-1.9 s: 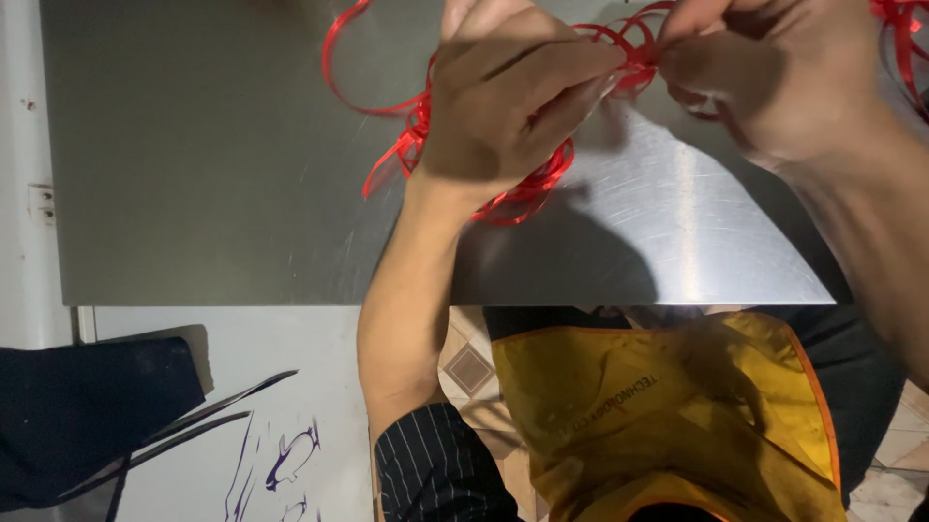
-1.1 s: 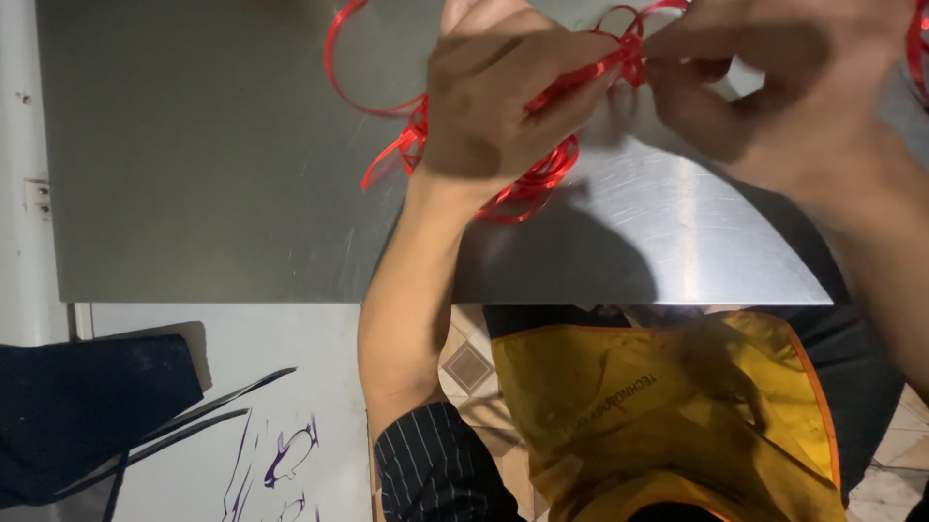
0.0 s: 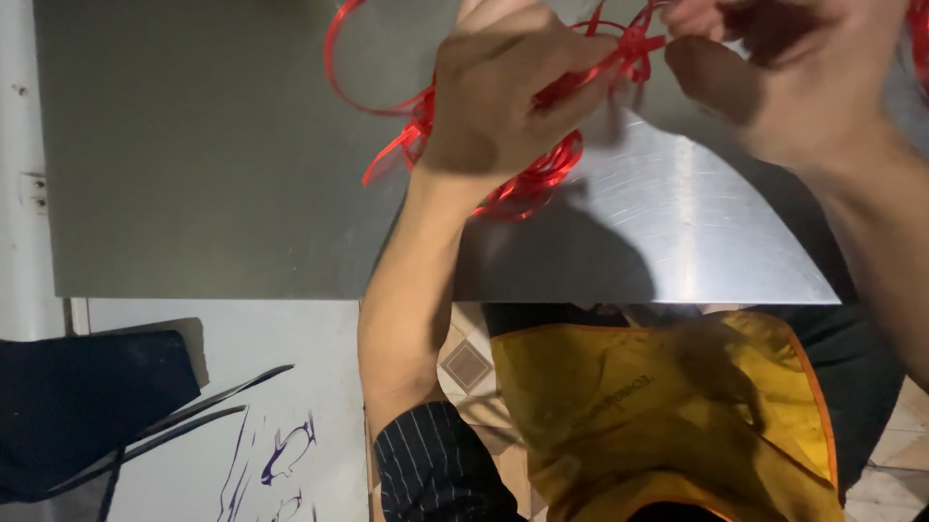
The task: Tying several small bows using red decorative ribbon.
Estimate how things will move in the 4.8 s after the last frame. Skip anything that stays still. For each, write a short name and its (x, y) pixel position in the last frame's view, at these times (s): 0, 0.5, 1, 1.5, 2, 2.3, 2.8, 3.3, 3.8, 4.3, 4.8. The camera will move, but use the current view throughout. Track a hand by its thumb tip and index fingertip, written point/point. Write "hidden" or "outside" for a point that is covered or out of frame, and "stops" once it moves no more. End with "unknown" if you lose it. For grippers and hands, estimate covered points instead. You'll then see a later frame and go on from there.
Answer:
long red satin ribbon: (552, 152) (566, 87) (559, 163) (436, 106) (563, 101) (438, 106) (432, 111) (623, 75) (634, 75) (629, 90) (625, 77)
left hand: (615, 79)/(600, 53) (617, 79)/(605, 31) (610, 67)/(623, 47) (591, 61)/(608, 59) (593, 65)/(586, 65) (608, 83)/(619, 69) (609, 83)/(608, 70) (596, 80)/(606, 68) (617, 75)/(609, 61) (620, 73)/(610, 54) (592, 58)/(592, 47)
right hand: (698, 44)/(695, 43) (669, 72)/(696, 65) (654, 40)/(653, 54) (633, 90)/(649, 70) (659, 75)/(664, 51) (643, 81)/(654, 70) (667, 70)/(662, 61) (680, 52)/(691, 60) (724, 40)/(708, 38) (645, 69)/(644, 64) (724, 14)/(715, 43)

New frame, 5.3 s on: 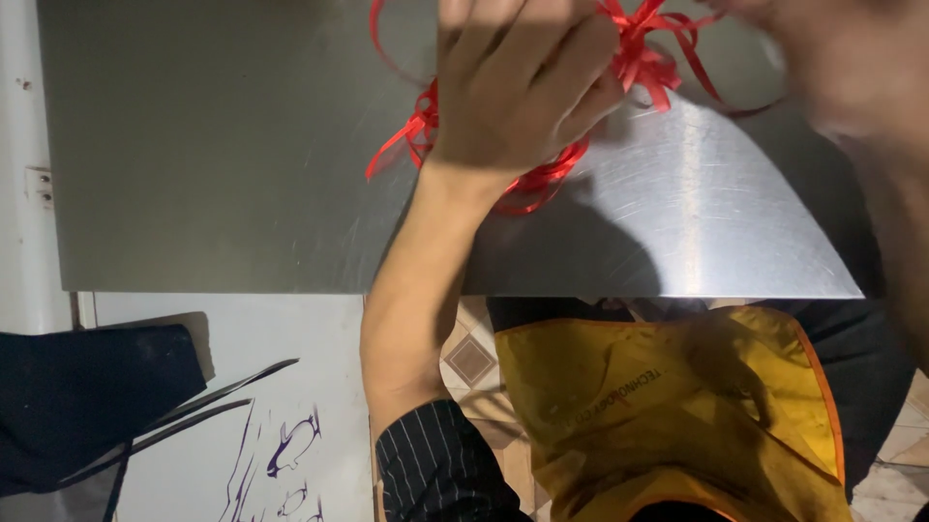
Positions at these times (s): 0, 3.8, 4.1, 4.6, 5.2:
long red satin ribbon: (636, 61) (467, 65) (315, 151) (242, 117) (482, 171)
left hand: (602, 53)/(602, 33) outside outside outside (748, 497)/(786, 365)

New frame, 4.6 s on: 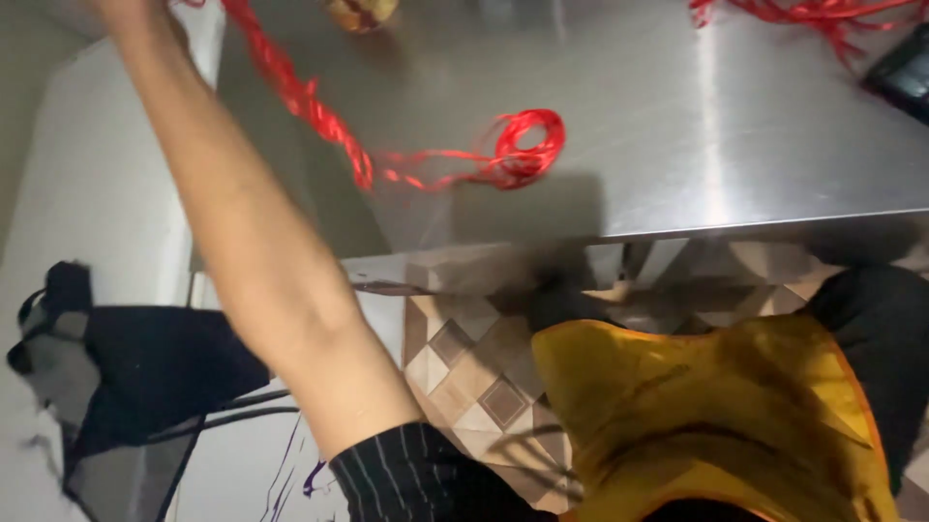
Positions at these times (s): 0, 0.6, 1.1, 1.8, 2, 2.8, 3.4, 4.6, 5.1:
long red satin ribbon: (334, 130) (506, 134) (553, 190) (712, 324) (724, 312) (730, 323) (708, 322) (700, 326) (746, 331)
left hand: outside (725, 370)/(740, 256) (603, 347)/(602, 310) (684, 341)/(685, 337) (702, 327)/(709, 316) (699, 349)/(702, 337) (703, 333)/(703, 327) (687, 336)/(687, 336) (721, 343)/(731, 310)

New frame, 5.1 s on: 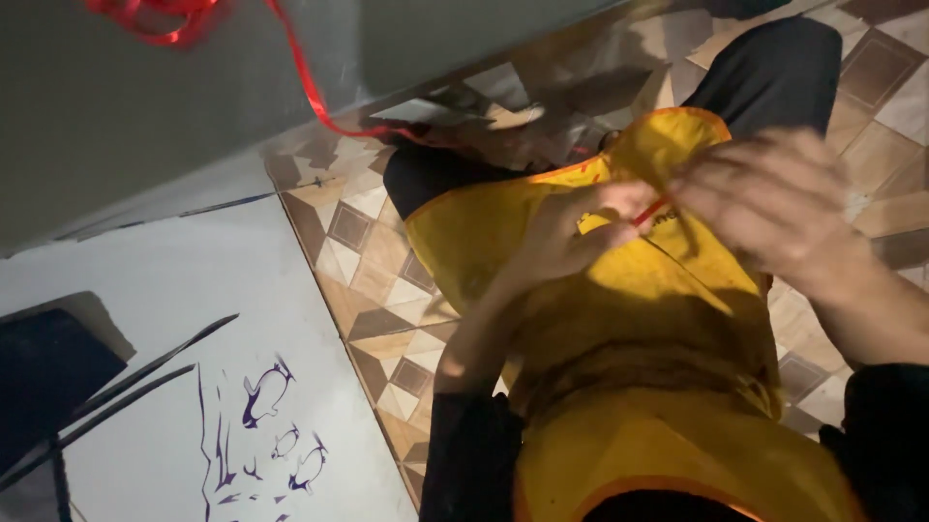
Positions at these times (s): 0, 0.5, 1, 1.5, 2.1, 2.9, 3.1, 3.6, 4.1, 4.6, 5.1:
long red satin ribbon: (647, 212) (637, 183) (617, 187) (614, 195) (610, 190) (630, 215) (627, 201) (596, 182) (615, 199) stops
left hand: (625, 230)/(630, 186) (632, 214)/(630, 199) (613, 200)/(618, 192) (618, 206)/(613, 209) (613, 208)/(609, 196) (625, 223)/(620, 212) (615, 210)/(613, 194) (593, 188)/(587, 179) (600, 207)/(602, 191) (614, 203)/(609, 188) (602, 199)/(596, 188)
right hand: (675, 187)/(670, 179) (658, 194)/(654, 185) (640, 199)/(638, 192) (634, 199)/(631, 185) (625, 207)/(613, 188) (636, 191)/(628, 186) (637, 194)/(629, 187) (622, 218)/(622, 206) (625, 204)/(625, 193) (627, 189)/(637, 183) (633, 200)/(628, 185)

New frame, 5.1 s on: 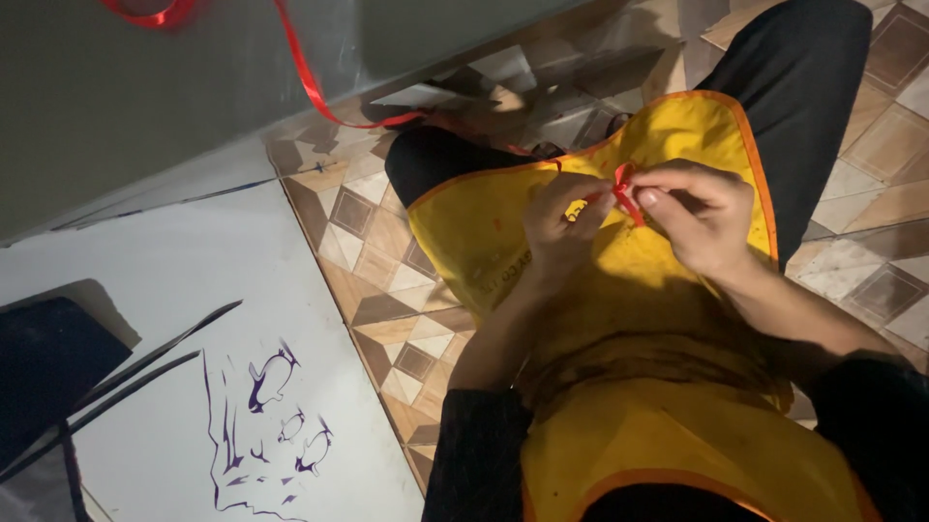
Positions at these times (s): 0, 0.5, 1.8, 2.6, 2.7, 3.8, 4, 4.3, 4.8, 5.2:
long red satin ribbon: (624, 188) (620, 184) (632, 195) (601, 191) (581, 209) (615, 181) (617, 181) (611, 195) (608, 186) (600, 182)
left hand: (609, 194)/(603, 183) (610, 193)/(602, 186) (609, 214)/(607, 205) (588, 213)/(573, 150) (608, 217)/(597, 157) (614, 195)/(613, 185) (613, 200)/(611, 193) (608, 202)/(609, 195) (605, 197)/(609, 188) (575, 179)/(573, 168)
right hand: (642, 196)/(637, 180) (625, 208)/(627, 197) (641, 223)/(648, 192) (658, 168)/(678, 134) (603, 219)/(623, 198) (633, 196)/(642, 174) (639, 194)/(644, 161) (626, 204)/(626, 193) (615, 206)/(619, 178) (635, 219)/(624, 212)

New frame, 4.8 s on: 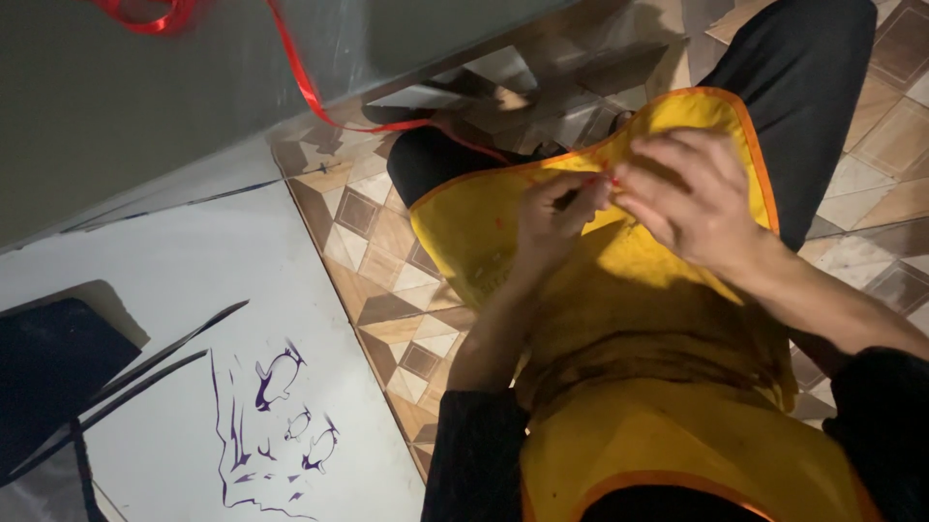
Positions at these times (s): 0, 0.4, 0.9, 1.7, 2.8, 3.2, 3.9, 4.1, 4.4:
long red satin ribbon: (608, 180) (601, 176) (620, 196) (620, 190) (621, 196) (609, 186) (618, 188) (588, 190) (603, 189)
left hand: (607, 191)/(610, 182) (575, 173)/(574, 162) (611, 208)/(613, 190) (609, 196)/(600, 187) (611, 200)/(609, 192) (595, 186)/(599, 181) (614, 204)/(616, 173) (577, 186)/(581, 172) (585, 188)/(592, 174)
right hand: (616, 201)/(619, 172) (637, 213)/(626, 206) (630, 190)/(622, 182) (626, 201)/(633, 184) (626, 210)/(632, 201) (674, 186)/(668, 179) (626, 193)/(634, 189) (625, 194)/(637, 178) (611, 203)/(621, 167)

